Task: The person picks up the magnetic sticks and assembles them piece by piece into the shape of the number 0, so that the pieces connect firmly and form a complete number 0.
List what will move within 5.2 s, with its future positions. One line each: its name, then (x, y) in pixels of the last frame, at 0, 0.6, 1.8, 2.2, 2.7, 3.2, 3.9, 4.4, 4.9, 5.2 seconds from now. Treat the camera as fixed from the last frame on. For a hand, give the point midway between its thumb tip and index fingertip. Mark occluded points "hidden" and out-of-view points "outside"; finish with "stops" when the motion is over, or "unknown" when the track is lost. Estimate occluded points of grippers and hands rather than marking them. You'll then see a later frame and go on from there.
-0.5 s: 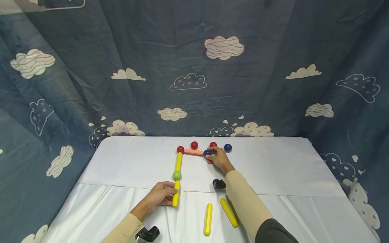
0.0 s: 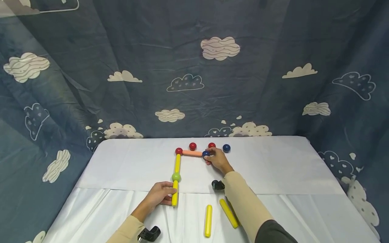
red magnetic ball: (193, 146) (193, 146) (193, 146) (193, 146) (193, 146) (193, 145) (181, 145) (179, 152) (176, 171) (175, 182)
left hand: (182, 186) (181, 186) (187, 149) (197, 143) (199, 142) (199, 145) (190, 144) (188, 152) (186, 170) (184, 180)

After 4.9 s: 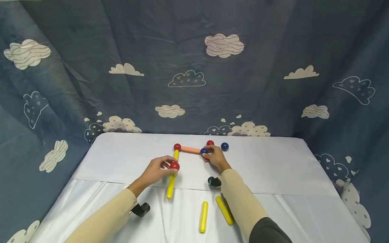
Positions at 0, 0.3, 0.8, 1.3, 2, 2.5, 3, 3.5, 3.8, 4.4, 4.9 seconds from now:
red magnetic ball: (174, 167) (173, 178) (166, 199) (165, 205) (166, 205) stops
left hand: (184, 166) (182, 176) (174, 198) (173, 203) stops

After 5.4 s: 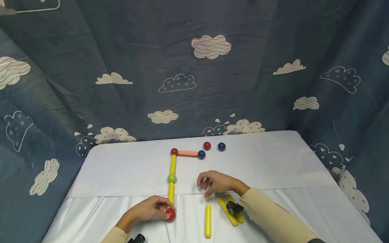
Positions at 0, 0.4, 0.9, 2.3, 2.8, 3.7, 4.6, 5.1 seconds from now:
yellow magnetic stick: (208, 221) (208, 221) (208, 223) (195, 205) (189, 210) (188, 213) stops
right hand: (206, 189) (208, 215) (211, 223) (198, 205) (193, 209) (192, 212) (207, 181) (221, 154)

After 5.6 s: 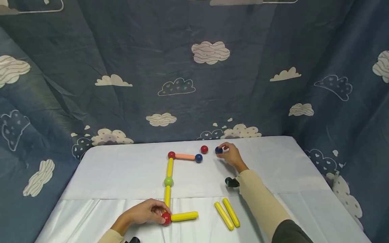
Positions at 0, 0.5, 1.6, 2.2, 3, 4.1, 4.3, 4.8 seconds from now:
blue magnetic ball: (219, 151) (219, 150) (221, 152) (221, 158) (212, 179) (204, 210) stops
right hand: (224, 152) (223, 148) (225, 150) (223, 157) (214, 179) (208, 209) stops

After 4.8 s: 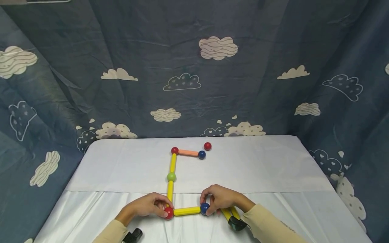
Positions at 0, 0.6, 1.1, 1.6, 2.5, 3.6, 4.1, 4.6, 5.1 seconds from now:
yellow magnetic stick: (234, 211) (234, 211) (234, 211) (234, 210) (227, 194) (204, 187) (204, 190) stops
right hand: (209, 208) (219, 196) (231, 194) (231, 199) (228, 184) (205, 177) (207, 181) stops

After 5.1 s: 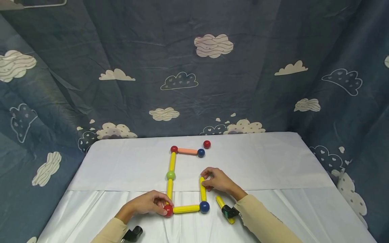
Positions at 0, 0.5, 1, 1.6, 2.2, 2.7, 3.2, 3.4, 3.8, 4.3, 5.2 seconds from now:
red magnetic ball: (207, 144) (207, 144) (207, 144) (207, 144) (207, 145) (210, 150) (209, 164) (206, 168) (203, 171) stops
left hand: (176, 208) (182, 196) (207, 202) (212, 203) (212, 204) stops
right hand: (207, 178) (212, 167) (215, 149) (213, 142) (211, 143) (215, 147) (214, 163) (211, 166) (208, 169) (207, 170) (214, 174)

